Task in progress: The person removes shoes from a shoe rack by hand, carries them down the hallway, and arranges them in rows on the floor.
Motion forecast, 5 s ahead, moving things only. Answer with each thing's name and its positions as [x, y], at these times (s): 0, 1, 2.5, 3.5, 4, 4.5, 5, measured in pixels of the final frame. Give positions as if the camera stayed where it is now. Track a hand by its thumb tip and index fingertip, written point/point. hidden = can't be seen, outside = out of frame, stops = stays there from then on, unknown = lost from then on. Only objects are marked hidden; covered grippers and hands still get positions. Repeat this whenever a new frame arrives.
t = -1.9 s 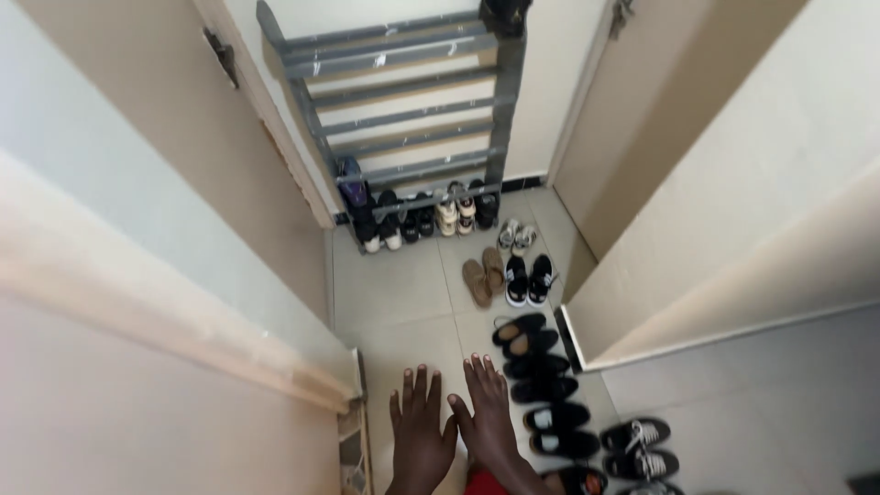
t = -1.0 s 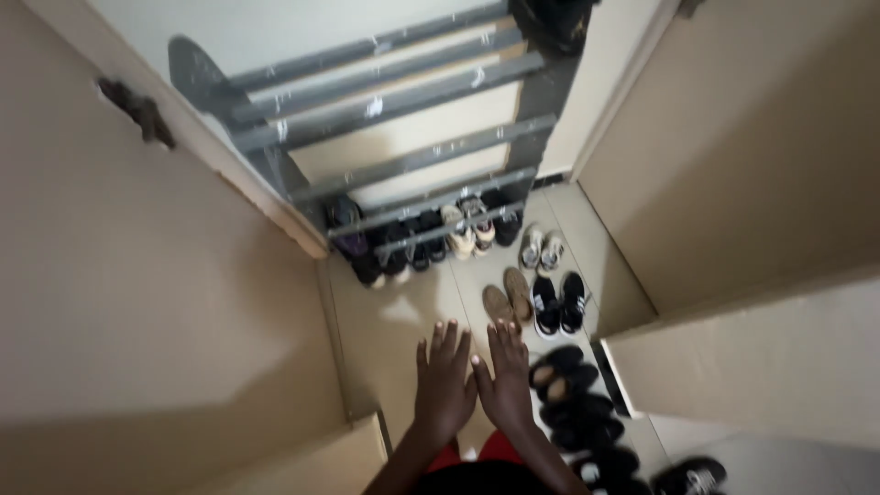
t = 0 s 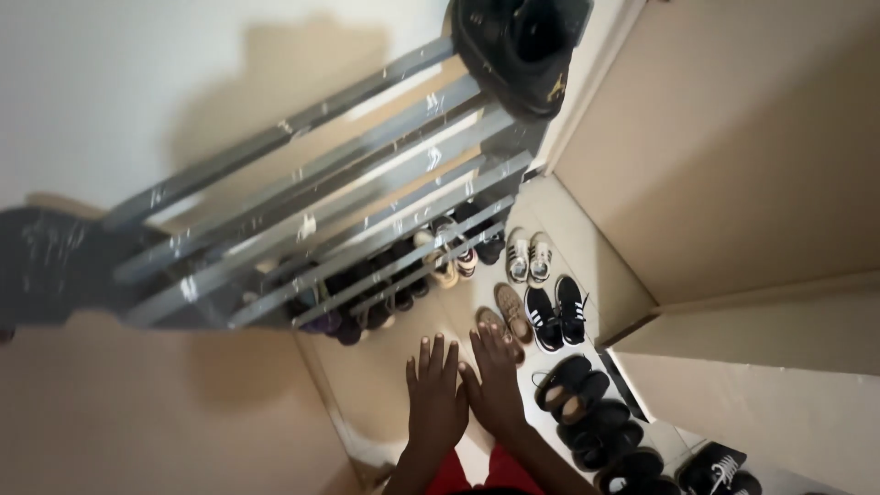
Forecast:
black sneaker with white laces tucked in: [483, 232] [483, 232] [480, 266] [474, 275] [497, 274] [504, 374] [550, 455]
plain black sneaker: [491, 253] [491, 253] [491, 253] [491, 238] [527, 284] [538, 399] outside
left hand: [465, 386]/[452, 343] [482, 276]/[479, 262] [495, 273]/[497, 256] [488, 277]/[482, 268] [495, 308]/[503, 304] [491, 415]/[509, 407] [524, 488]/[543, 493]
right hand: [461, 364]/[473, 329] [485, 269]/[496, 254] [491, 267]/[492, 261] [492, 263]/[490, 258] [507, 314]/[510, 311] [509, 418]/[512, 417] outside

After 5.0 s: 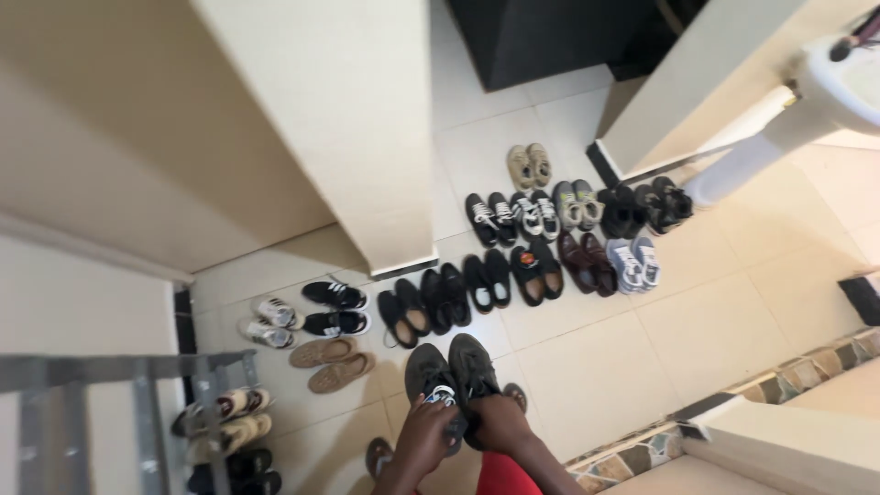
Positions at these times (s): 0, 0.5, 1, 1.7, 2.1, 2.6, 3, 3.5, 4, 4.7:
black sneaker with white laces tucked in: [433, 389] [502, 290] [506, 193] [511, 70] [505, 3] outside outside outside [541, 29] [518, 182]
plain black sneaker: [476, 377] [541, 283] [542, 191] [544, 72] [536, 11] outside outside outside [520, 48] [501, 193]
left hand: [450, 443]/[454, 419] [515, 352]/[515, 333] [515, 258]/[519, 245] [522, 139]/[523, 124] [510, 71]/[508, 59] outside outside outside [514, 15]/[515, 23] [510, 163]/[508, 167]
right hand: [474, 435]/[474, 426] [538, 346]/[534, 336] [541, 256]/[538, 249] [537, 131]/[536, 125] [526, 69]/[525, 64] outside outside outside [502, 26]/[504, 31] [496, 167]/[497, 170]

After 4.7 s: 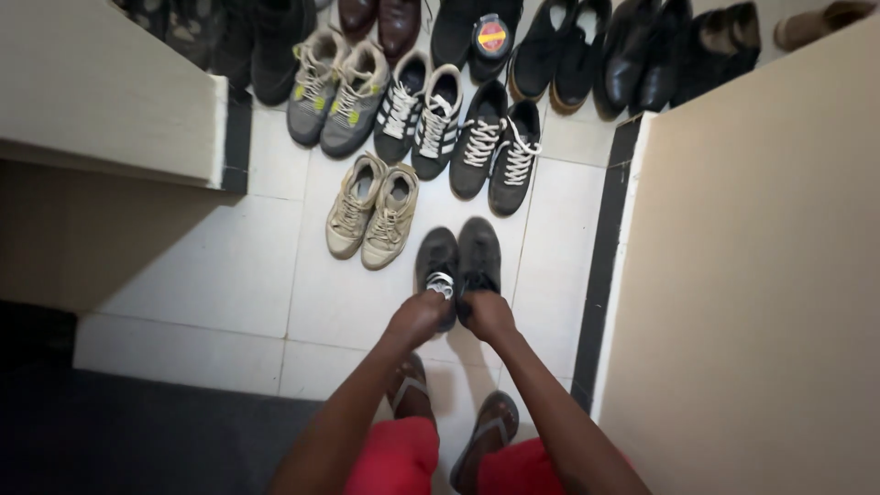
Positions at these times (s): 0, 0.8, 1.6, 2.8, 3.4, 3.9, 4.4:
black sneaker with white laces tucked in: [437, 272] [429, 256] hidden hidden hidden hidden hidden
plain black sneaker: [478, 263] [478, 256] outside outside hidden hidden hidden
left hand: [437, 318]/[442, 312] [441, 313]/[433, 291] unknown

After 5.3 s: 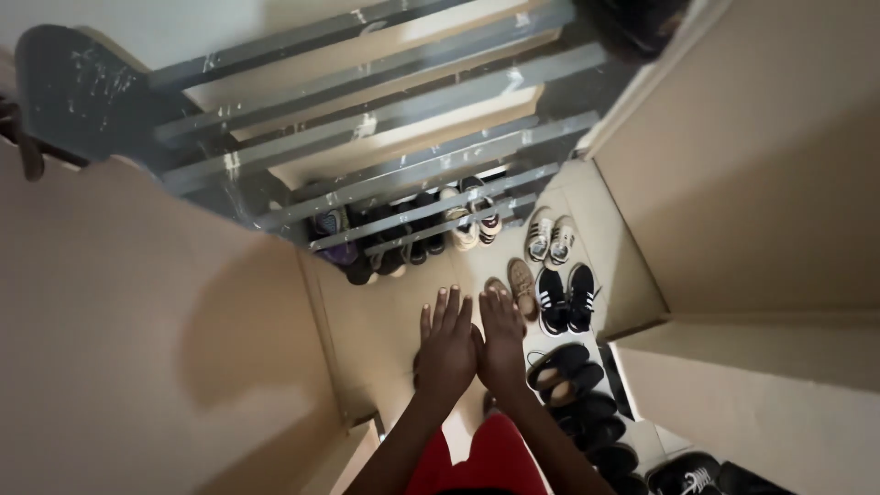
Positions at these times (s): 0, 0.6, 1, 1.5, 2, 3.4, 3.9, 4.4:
white, black and blue sneaker: [481, 208] [481, 208] [481, 208] [481, 187] [484, 192] [499, 226] [517, 246] [524, 329]
white, black and blue sneaker: [488, 234] [488, 234] [488, 234] [488, 234] [488, 234] [522, 236] [539, 266] [550, 365]
left hand: [474, 326]/[472, 295] [488, 273]/[485, 255] [493, 253]/[492, 234] [495, 242]/[497, 223] [486, 237]/[489, 221] [497, 253]/[497, 246] [498, 290]/[503, 288] [484, 381]/[493, 376]
right hand: [474, 327]/[483, 294] [490, 270]/[497, 246] [497, 238]/[501, 212] [493, 221]/[493, 201] [487, 219]/[491, 204] [511, 250]/[516, 248] [512, 297]/[521, 290] [504, 392]/[516, 394]

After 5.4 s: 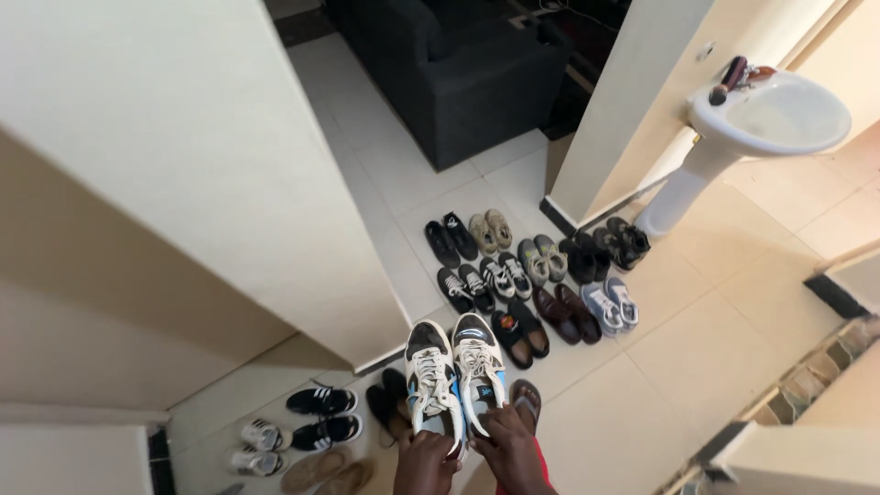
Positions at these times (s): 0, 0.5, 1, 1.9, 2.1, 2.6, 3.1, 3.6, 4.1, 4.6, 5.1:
white, black and blue sneaker: [433, 382] [461, 275] [448, 193] [383, 54] [358, 13] outside outside [414, 69] [454, 204] [459, 284] [467, 264]
white, black and blue sneaker: [480, 371] [507, 258] [490, 177] [415, 48] [390, 6] outside outside [395, 91] [444, 218] [445, 284] [451, 268]
left hand: [459, 469]/[453, 454] [496, 348]/[491, 338] [476, 252]/[470, 241] [383, 93]/[383, 87] [358, 52]/[358, 49] [357, 13]/[358, 10] outside [380, 62]/[384, 64] [436, 196]/[438, 200] [443, 262]/[441, 263] [431, 227]/[441, 240]
right hand: [474, 443]/[480, 420] [511, 324]/[513, 309] [491, 232]/[492, 222] [401, 94]/[408, 82] [376, 52]/[383, 44] [377, 15]/[389, 8] outside [375, 79]/[375, 84] [429, 206]/[429, 212] [434, 264]/[434, 269] [428, 235]/[432, 246]

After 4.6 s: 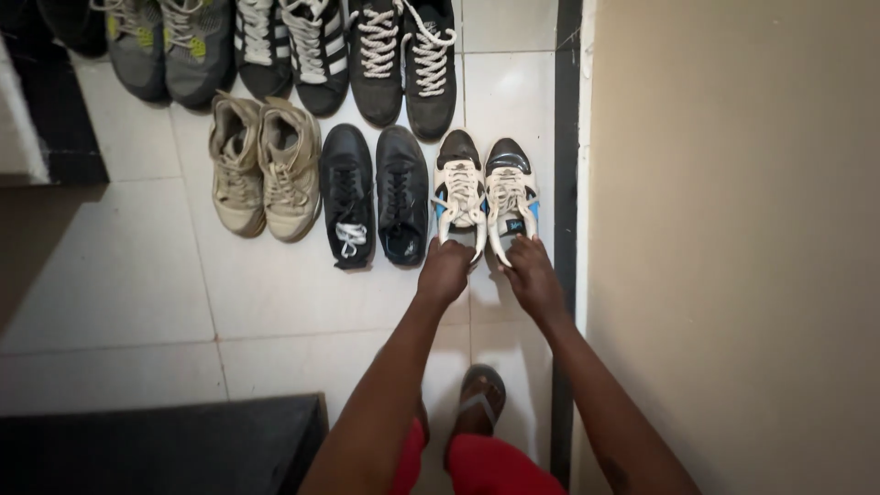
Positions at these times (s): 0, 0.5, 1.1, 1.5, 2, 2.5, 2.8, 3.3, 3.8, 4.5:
white, black and blue sneaker: [459, 197] [428, 232] [428, 232] [428, 232] hidden hidden hidden hidden hidden hidden
white, black and blue sneaker: [512, 201] [494, 231] [494, 231] [494, 231] [494, 231] [494, 231] hidden hidden hidden hidden
left hand: [464, 264]/[470, 263] [492, 363]/[481, 316] outside unknown
right hand: [502, 265]/[507, 254] [513, 344]/[516, 310] outside outside unknown

